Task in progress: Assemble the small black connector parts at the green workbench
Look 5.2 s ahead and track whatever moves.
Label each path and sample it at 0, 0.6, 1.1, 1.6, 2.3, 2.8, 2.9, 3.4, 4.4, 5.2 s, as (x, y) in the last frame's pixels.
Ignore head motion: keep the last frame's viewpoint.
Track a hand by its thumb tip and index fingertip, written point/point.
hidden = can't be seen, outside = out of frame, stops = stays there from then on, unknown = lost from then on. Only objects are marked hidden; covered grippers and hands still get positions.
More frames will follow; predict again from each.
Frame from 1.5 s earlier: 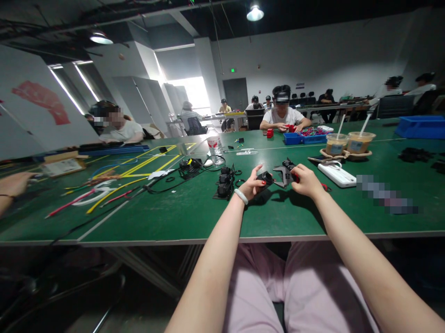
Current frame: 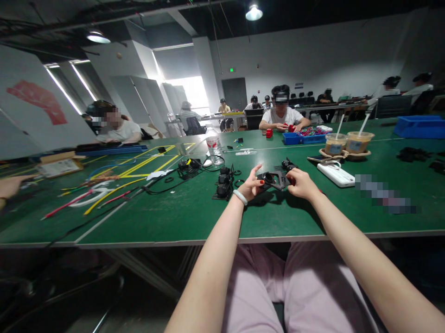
left hand: (264, 183)/(262, 166) (262, 181)/(260, 166) (262, 180)/(258, 166) (263, 179)/(257, 164) (266, 182)/(257, 164) (264, 182)/(260, 166) (263, 182)/(260, 167) (264, 183)/(258, 166) (263, 183)/(262, 165) (264, 180)/(257, 158)
right hand: (292, 185)/(289, 183) (278, 193)/(281, 178) (276, 190)/(280, 179) (275, 189)/(283, 183) (279, 189)/(285, 182) (278, 191)/(283, 182) (278, 191)/(283, 183) (281, 181)/(283, 182) (283, 179)/(288, 190) (282, 176)/(285, 189)

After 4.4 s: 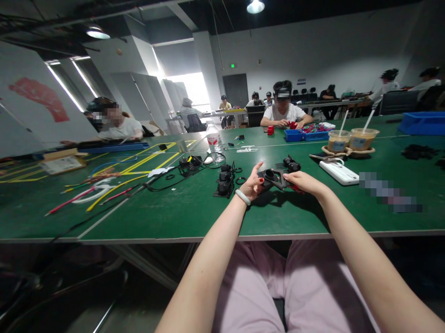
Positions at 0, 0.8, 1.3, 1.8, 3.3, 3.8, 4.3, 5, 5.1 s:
adjustable wrench with red and black handle: (286, 182) (285, 181) (286, 182) (285, 183) (324, 165) (318, 180) (340, 186) (332, 183) (332, 183)
small black connector: (268, 177) (265, 171) (265, 169) (263, 168) (269, 182) stops
left hand: (265, 180)/(263, 163) (265, 177)/(258, 155) (270, 179)/(255, 152) (271, 177)/(252, 151) (278, 191)/(265, 166) (280, 192)/(267, 165) (280, 193)/(267, 165) (272, 183)/(261, 165) (272, 183)/(261, 166)
right hand: (285, 176)/(289, 188) (284, 174)/(287, 187) (285, 173)/(288, 187) (283, 173)/(284, 188) (320, 166)/(323, 177) (318, 174)/(324, 177) (312, 167)/(313, 167) (278, 188)/(274, 181) (278, 188)/(274, 181)

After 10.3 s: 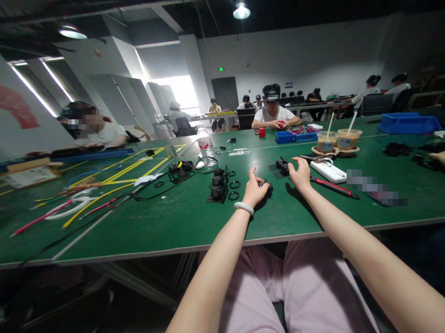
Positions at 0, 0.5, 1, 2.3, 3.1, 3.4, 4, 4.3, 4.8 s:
right hand: (290, 164)/(291, 159) (285, 161)/(283, 164) (288, 163)/(285, 164) (279, 162)/(282, 160) (277, 163)/(278, 164) (277, 163)/(277, 164) (276, 162)/(276, 163) stops

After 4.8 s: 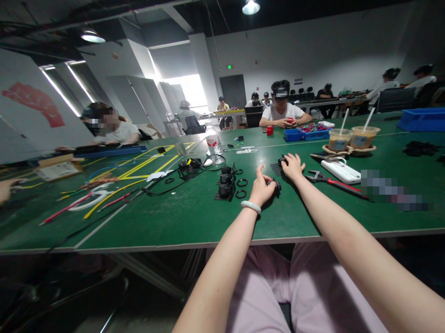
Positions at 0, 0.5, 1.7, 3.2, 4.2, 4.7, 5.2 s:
left hand: (274, 184)/(265, 167) (273, 184)/(264, 166) (276, 193)/(269, 168) (276, 188)/(268, 168) stops
right hand: (284, 162)/(284, 157) (275, 172)/(274, 173) (281, 190)/(277, 181) (280, 188)/(278, 184) stops

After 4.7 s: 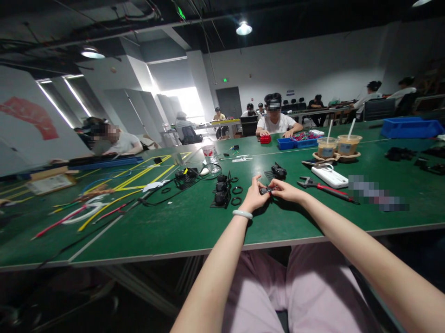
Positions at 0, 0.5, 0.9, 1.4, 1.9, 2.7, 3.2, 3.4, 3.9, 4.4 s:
small black connector: (266, 191) (265, 191) (266, 190) (269, 190) (279, 192) (289, 185) (289, 185) (289, 184) (289, 180) (288, 179)
left hand: (269, 194)/(263, 177) (269, 194)/(262, 177) (270, 194)/(262, 176) (270, 195)/(262, 176) (269, 195)/(262, 176) (279, 204)/(280, 192) (286, 205)/(286, 193) (287, 204)/(286, 193) (289, 199)/(286, 189) (289, 197)/(285, 187)
right hand: (273, 194)/(272, 191) (273, 194)/(272, 190) (273, 194)/(272, 190) (274, 201)/(267, 183) (285, 199)/(278, 185) (292, 192)/(287, 176) (294, 190)/(288, 176) (294, 189)/(289, 175) (293, 184)/(288, 172) (293, 182)/(287, 172)

